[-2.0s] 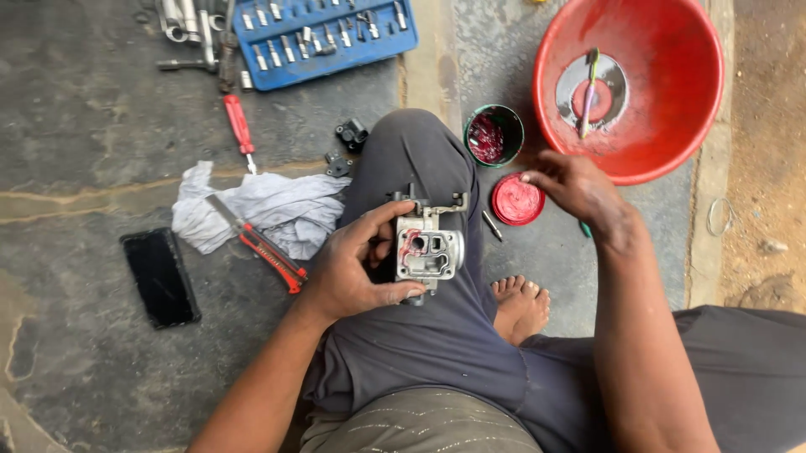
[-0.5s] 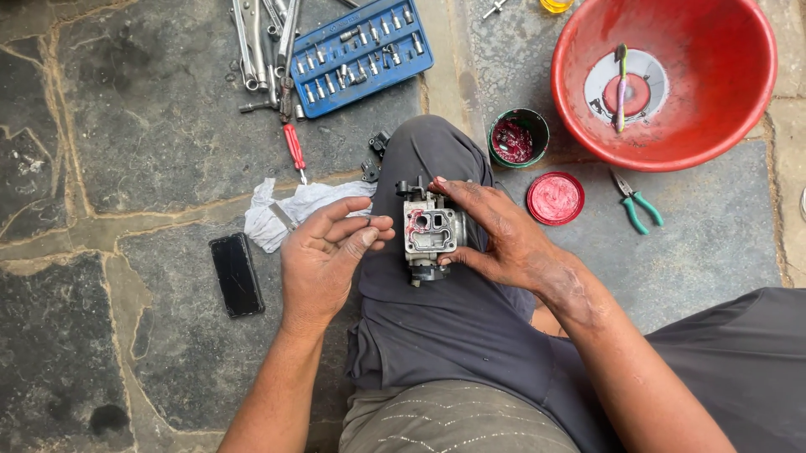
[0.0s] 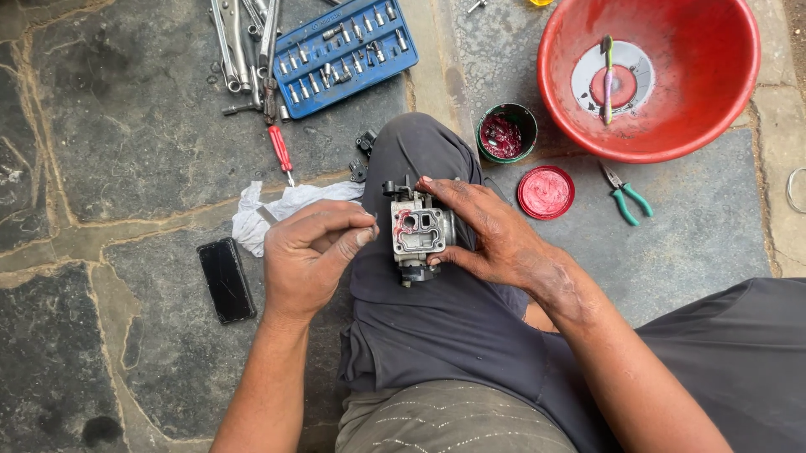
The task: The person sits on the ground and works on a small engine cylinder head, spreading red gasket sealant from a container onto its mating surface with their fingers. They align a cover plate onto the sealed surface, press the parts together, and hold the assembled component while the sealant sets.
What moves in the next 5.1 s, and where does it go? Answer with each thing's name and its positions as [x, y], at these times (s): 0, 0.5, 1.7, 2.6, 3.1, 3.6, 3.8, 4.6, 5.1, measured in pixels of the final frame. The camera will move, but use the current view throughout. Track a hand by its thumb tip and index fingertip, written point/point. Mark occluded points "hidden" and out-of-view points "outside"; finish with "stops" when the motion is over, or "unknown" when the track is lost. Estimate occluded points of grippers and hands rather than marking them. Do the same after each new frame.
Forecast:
left hand: [368, 232]/[365, 220] [371, 219]/[372, 192] [385, 226]/[381, 212] [389, 237]/[402, 215] [405, 247]/[403, 217] [409, 238]/[407, 207] [412, 230]/[415, 207] [401, 228]/[401, 210] [400, 225]/[394, 201]

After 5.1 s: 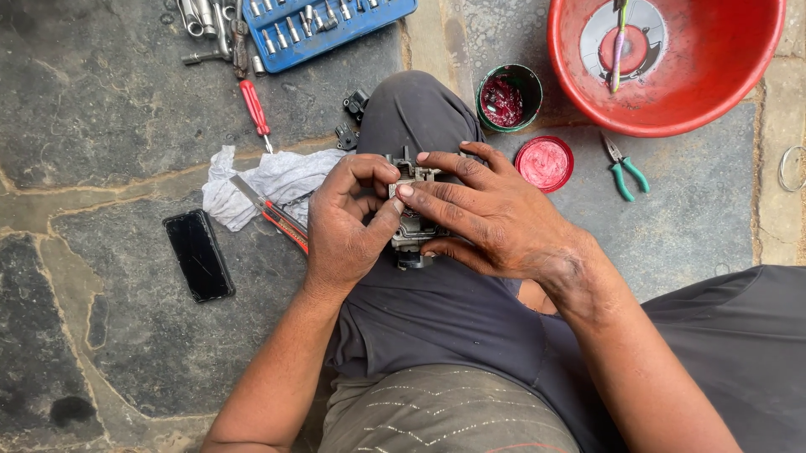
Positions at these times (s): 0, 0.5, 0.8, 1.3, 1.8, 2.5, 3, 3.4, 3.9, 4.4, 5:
left hand: [400, 203]/[393, 176] [390, 211]/[394, 185] [398, 218]/[398, 184] [396, 226]/[402, 194] [391, 223]/[391, 191] [396, 214]/[392, 186] [405, 214]/[394, 185] [409, 217]/[394, 186] [416, 218]/[400, 185] [406, 208]/[402, 194] [408, 204]/[397, 181]
right hand: [428, 255]/[399, 190] [432, 256]/[406, 186] [431, 255]/[407, 193] [433, 258]/[419, 224] [437, 251]/[421, 219] [441, 250]/[413, 217] [437, 253]/[407, 218] [435, 252]/[416, 208] [438, 254]/[413, 211] [441, 251]/[429, 209] [439, 264]/[410, 196]

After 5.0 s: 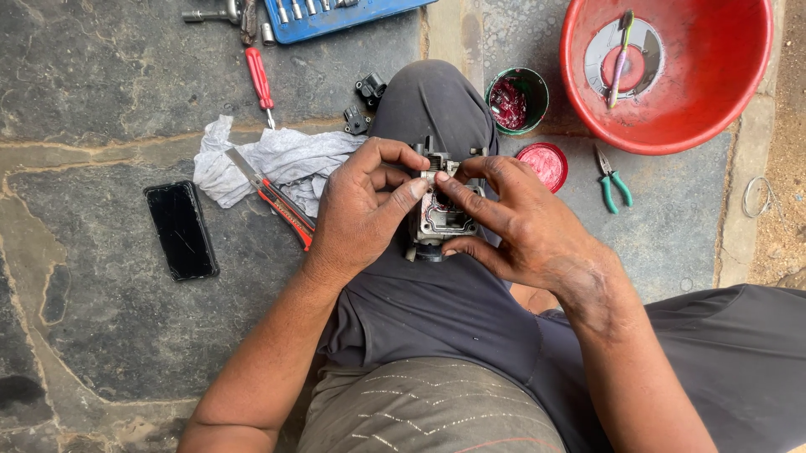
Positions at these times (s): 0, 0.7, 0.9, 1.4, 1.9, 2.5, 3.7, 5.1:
metal engine cylinder head: [442, 206] [443, 204] [443, 204] [442, 205] [442, 206] [444, 202] [442, 203] [459, 201]
left hand: [425, 189]/[415, 164] [423, 201]/[419, 165] [422, 199]/[417, 164] [422, 199]/[417, 164] [422, 196]/[418, 165] [403, 175]/[417, 160] [428, 198]/[415, 159] [341, 162]/[331, 121]
right hand: [452, 253]/[434, 180] [457, 260]/[447, 202] [455, 266]/[447, 200] [454, 275]/[438, 205] [440, 272]/[424, 186] [457, 309]/[427, 239] [455, 271]/[438, 213] [455, 252]/[495, 137]

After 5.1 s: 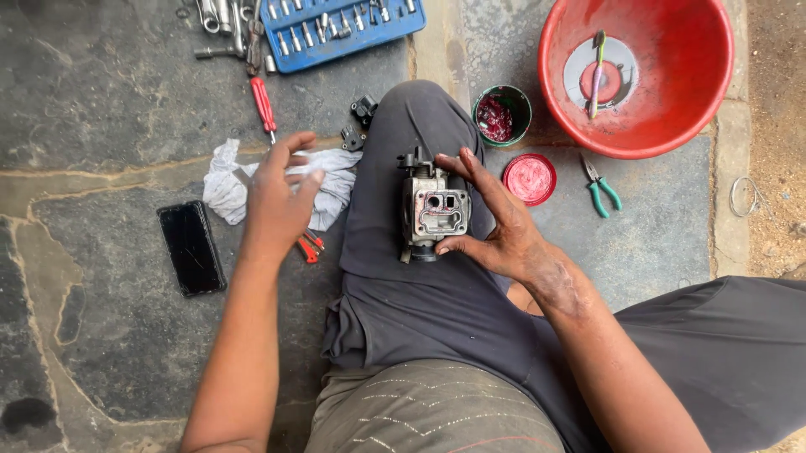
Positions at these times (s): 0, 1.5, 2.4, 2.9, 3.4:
metal engine cylinder head: [438, 209] hidden hidden [431, 174] [397, 209]
right hand: [438, 257]/[465, 149] [575, 224]/[656, 207] [523, 162]/[630, 116] [424, 222]/[460, 86] [407, 268]/[441, 111]

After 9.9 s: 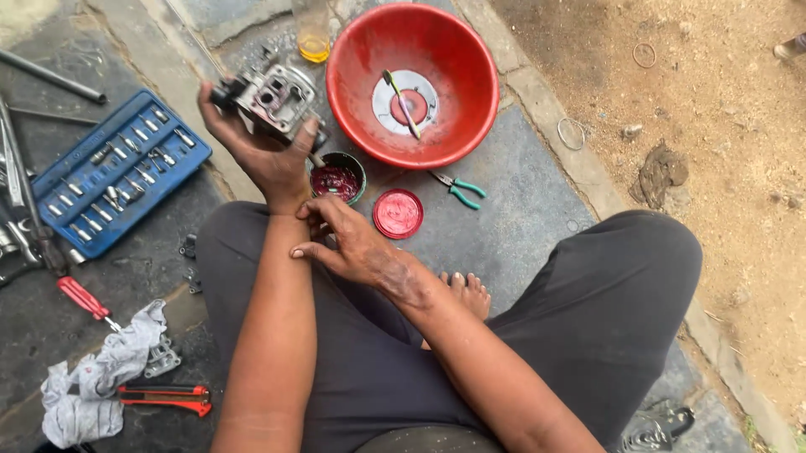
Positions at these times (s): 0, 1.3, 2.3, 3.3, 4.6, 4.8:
metal engine cylinder head: [275, 103] hidden [356, 151] [381, 179] [368, 164] [369, 164]
metal cover plate: [161, 360] [167, 390] outside [430, 183] [399, 170] [398, 171]
left hand: [313, 122]/[207, 92] [367, 128]/[288, 106] [389, 184]/[305, 114] [411, 224]/[348, 127] [430, 201]/[328, 152] [432, 198]/[331, 151]
right hand: [300, 246]/[307, 201] [219, 375]/[189, 393] outside [432, 222]/[423, 156] [401, 207]/[417, 153] [399, 211]/[417, 155]

